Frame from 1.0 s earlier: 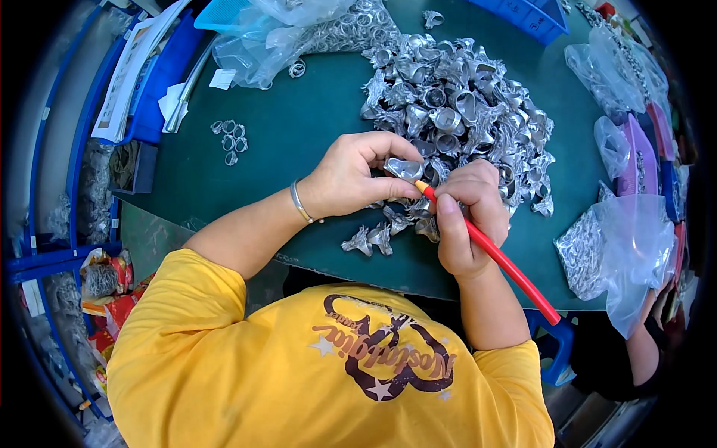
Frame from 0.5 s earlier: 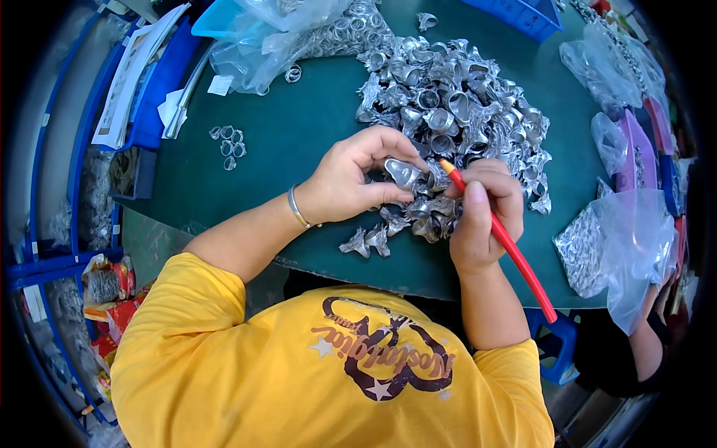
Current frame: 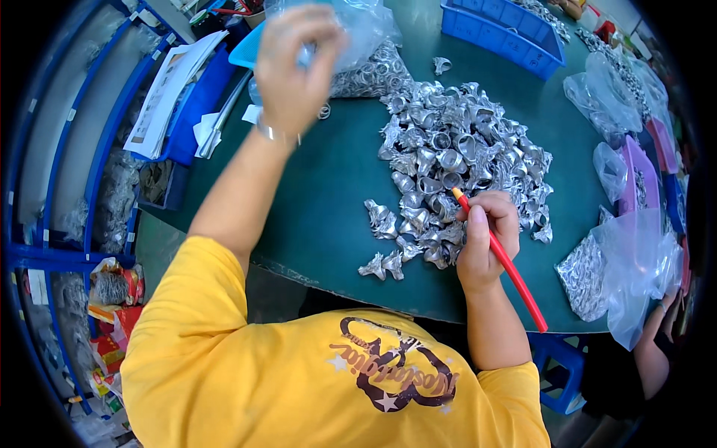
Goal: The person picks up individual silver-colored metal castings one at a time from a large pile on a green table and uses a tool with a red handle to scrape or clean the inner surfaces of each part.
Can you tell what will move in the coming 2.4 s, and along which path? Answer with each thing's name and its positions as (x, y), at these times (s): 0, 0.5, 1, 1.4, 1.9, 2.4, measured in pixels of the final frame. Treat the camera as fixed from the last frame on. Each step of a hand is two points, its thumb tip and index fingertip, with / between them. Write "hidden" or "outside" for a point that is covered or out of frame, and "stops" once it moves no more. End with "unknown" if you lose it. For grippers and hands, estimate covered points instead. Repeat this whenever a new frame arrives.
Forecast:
red-handled scraping tool: (502, 255) (502, 255) (500, 256) (494, 263) (484, 263) (496, 258)
silver metal casting: hidden (390, 136) (411, 178) (416, 200) (415, 203) (414, 197)
left hand: (342, 40)/(331, 29) (393, 142)/(383, 134) (408, 190)/(405, 157) (418, 213)/(423, 189) stops
right hand: (473, 209)/(472, 207) (470, 206)/(468, 205) (470, 208)/(470, 206) (456, 221)/(458, 219) (439, 221)/(441, 220) (457, 212)/(459, 211)

